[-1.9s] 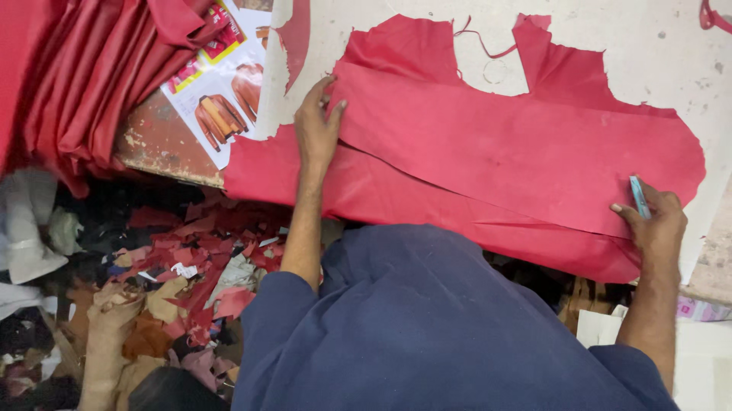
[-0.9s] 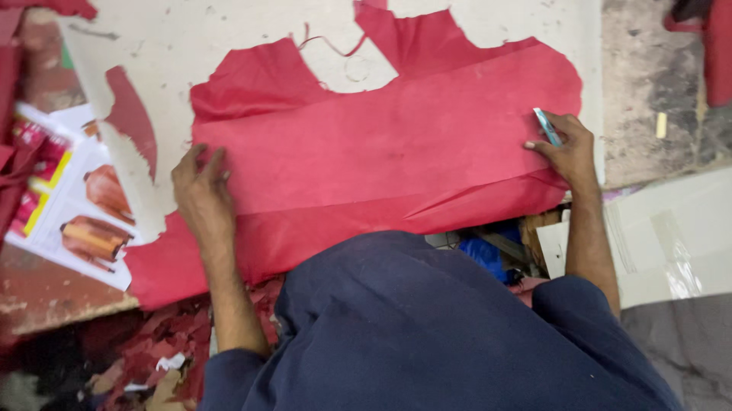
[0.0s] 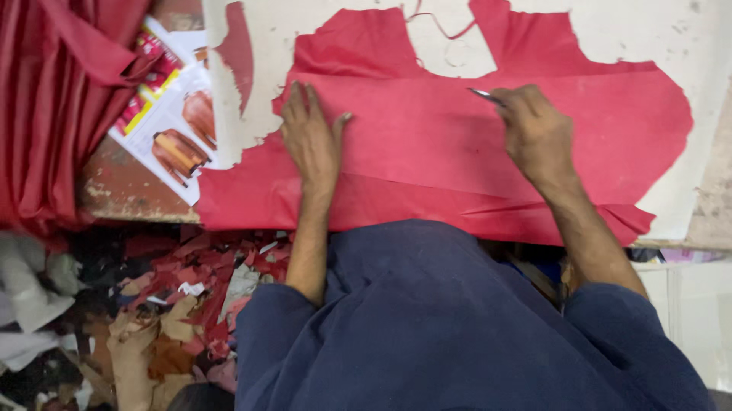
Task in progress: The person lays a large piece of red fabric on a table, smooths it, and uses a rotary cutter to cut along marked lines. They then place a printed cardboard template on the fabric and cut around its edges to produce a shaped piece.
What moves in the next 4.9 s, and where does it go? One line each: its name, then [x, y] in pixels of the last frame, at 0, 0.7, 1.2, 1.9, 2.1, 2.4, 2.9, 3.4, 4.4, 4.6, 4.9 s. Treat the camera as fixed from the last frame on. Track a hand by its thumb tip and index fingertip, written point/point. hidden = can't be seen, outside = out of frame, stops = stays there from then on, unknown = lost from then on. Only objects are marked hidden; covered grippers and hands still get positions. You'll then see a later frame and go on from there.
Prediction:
long red leather panel used as a template: [486, 137] [486, 137] [486, 137] [486, 137] [486, 137] [486, 137] [486, 137] [480, 131] [468, 134] stops
light blue cutter knife: [492, 99] [335, 74] [437, 87] [519, 74] [552, 91] [560, 143] [619, 169] [605, 119] [595, 203] [644, 183] [552, 101]
left hand: [348, 116]/[305, 85] [348, 128]/[306, 86] [351, 130]/[301, 88] [400, 111]/[376, 61] [470, 105]/[479, 62] [469, 105]/[473, 87] [465, 111]/[463, 91] [465, 108]/[461, 86] [451, 108]/[448, 85] [455, 112]/[448, 87] [462, 114]/[452, 94]
right hand: [507, 109]/[504, 100] [323, 83]/[315, 73] [424, 99]/[412, 85] [504, 80]/[491, 71] [549, 102]/[555, 87] [563, 152]/[566, 132] [628, 180]/[633, 162] [616, 127]/[613, 116] [607, 206]/[601, 181] [632, 187]/[646, 167] [565, 109]/[555, 98]

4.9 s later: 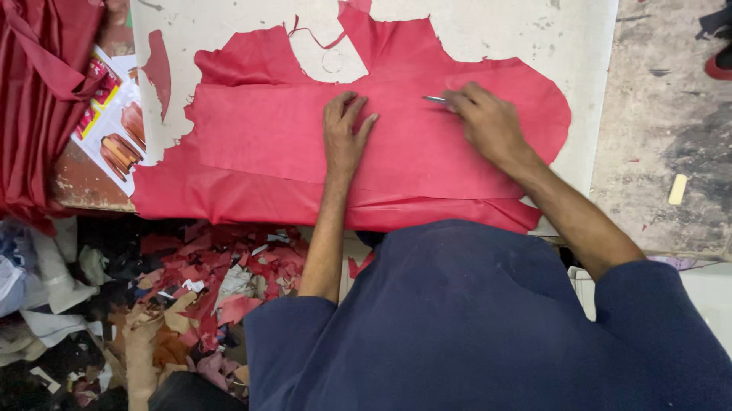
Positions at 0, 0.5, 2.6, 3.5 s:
light blue cutter knife: [446, 102] [386, 84] hidden [239, 97]
left hand: [375, 117]/[362, 99] [376, 123]/[365, 104] [279, 148]/[253, 136] [290, 156]/[262, 144]
right hand: [460, 108]/[448, 98] [376, 90]/[369, 83] outside [251, 113]/[243, 116]

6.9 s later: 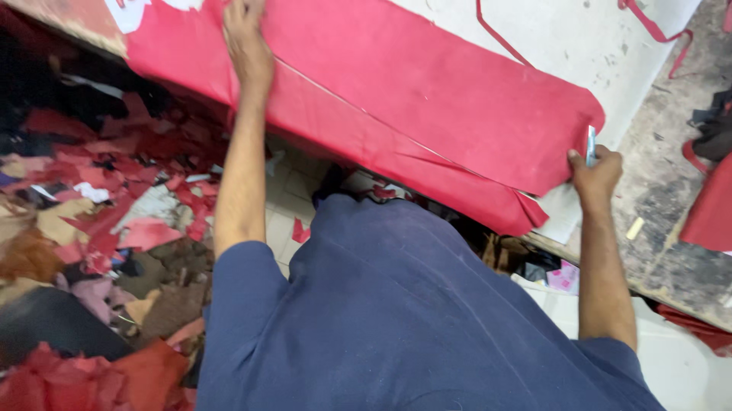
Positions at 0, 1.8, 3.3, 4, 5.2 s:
long red leather panel used as a template: [429, 91] outside [482, 74] [475, 36] [471, 34]
light blue cutter knife: [591, 146] hidden [635, 146] [550, 31] [471, 7]
long darker red leather panel: hidden outside [484, 100] [477, 69] [576, 104]
left hand: [260, 17]/outside outside [323, 8]/outside outside outside
right hand: [571, 141]/[582, 150] [686, 82]/[691, 84] [622, 127]/[638, 129] [546, 56]/[540, 27] [450, 12]/outside

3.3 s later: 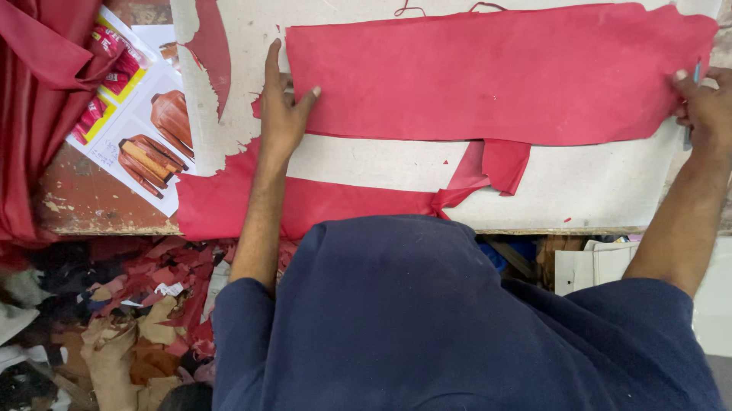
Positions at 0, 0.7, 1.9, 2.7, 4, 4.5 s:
long red leather panel used as a template: [498, 78] [495, 77] [488, 76] [488, 76] [521, 71] [584, 71]
light blue cutter knife: [695, 86] [573, 22] [470, 14] [556, 43] [669, 47] [654, 233]
long darker red leather panel: [498, 80] [493, 79] [623, 89] [623, 89] [567, 104] [567, 114]
left hand: [317, 92]/[276, 46] [324, 82]/[306, 57] [312, 59]/[304, 45] [319, 71]/[275, 32] [380, 31]/outside [551, 53]/outside
right hand: [675, 71]/[692, 62] [573, 49]/[558, 23] [447, 39]/[435, 25] [530, 40]/[519, 27] [644, 45]/[646, 45] [630, 222]/[639, 218]

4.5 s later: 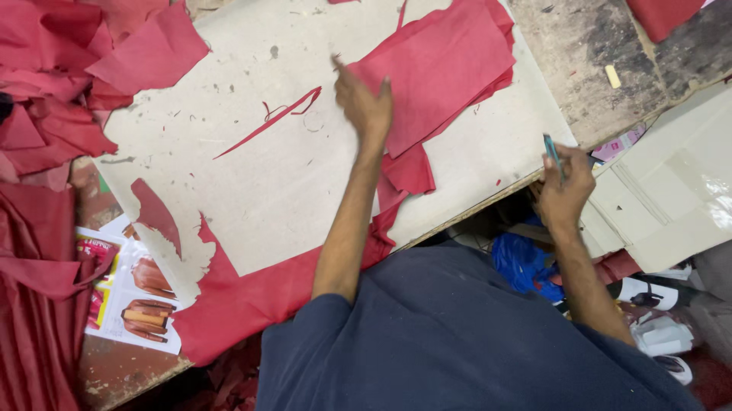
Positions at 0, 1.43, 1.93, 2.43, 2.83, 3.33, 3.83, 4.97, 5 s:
large irregular red leather hide: [257, 299] [257, 299] [257, 299] [257, 299] [279, 285] [296, 261] [364, 106] [405, 174] [406, 174]
light blue cutter knife: [554, 156] [563, 61] [567, 61] [572, 61] stops
small red leather scrap: hidden outside [530, 118] [420, 246] hidden hidden hidden hidden hidden
long thin red leather strip: outside outside outside [378, 45] [481, 49] stops
left hand: [396, 78]/[340, 59] outside [509, 114]/[518, 103] [409, 265]/[405, 254] [270, 317]/[239, 322] [204, 258]/[185, 260] [421, 69]/[424, 45] [426, 293]/[425, 290] [423, 295]/[423, 291]
right hand: [548, 156]/[553, 149] [558, 83]/[556, 63] outside [391, 62]/[387, 69] [398, 191]/[371, 180] [436, 182]/[427, 174] [471, 182]/[459, 174] [451, 107]/[444, 90] [452, 106]/[448, 86]

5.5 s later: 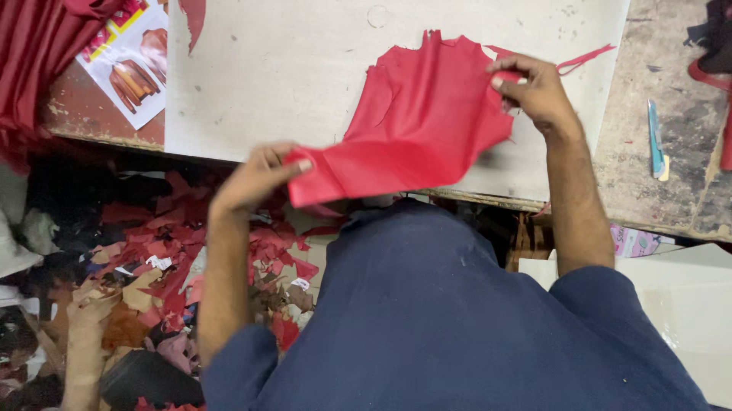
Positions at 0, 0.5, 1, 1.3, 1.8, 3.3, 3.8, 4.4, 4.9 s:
large irregular red leather hide: [417, 126] outside [441, 90] [440, 102] [444, 111] [438, 88] stops
left hand: [305, 165]/[310, 161] outside [329, 121]/[308, 111] [326, 126]/[302, 113] [202, 145]/[174, 123] [493, 135]/[478, 86] [474, 208]/[514, 156] [482, 205]/[516, 155] [487, 188]/[515, 147]
right hand: [497, 80]/[495, 67] [644, 38]/[653, 22] [540, 181]/[550, 168] [468, 135]/[506, 106] [304, 130]/[322, 81] [502, 106]/[528, 69] [572, 186]/[585, 165] [568, 200]/[571, 186] [568, 203]/[569, 189]

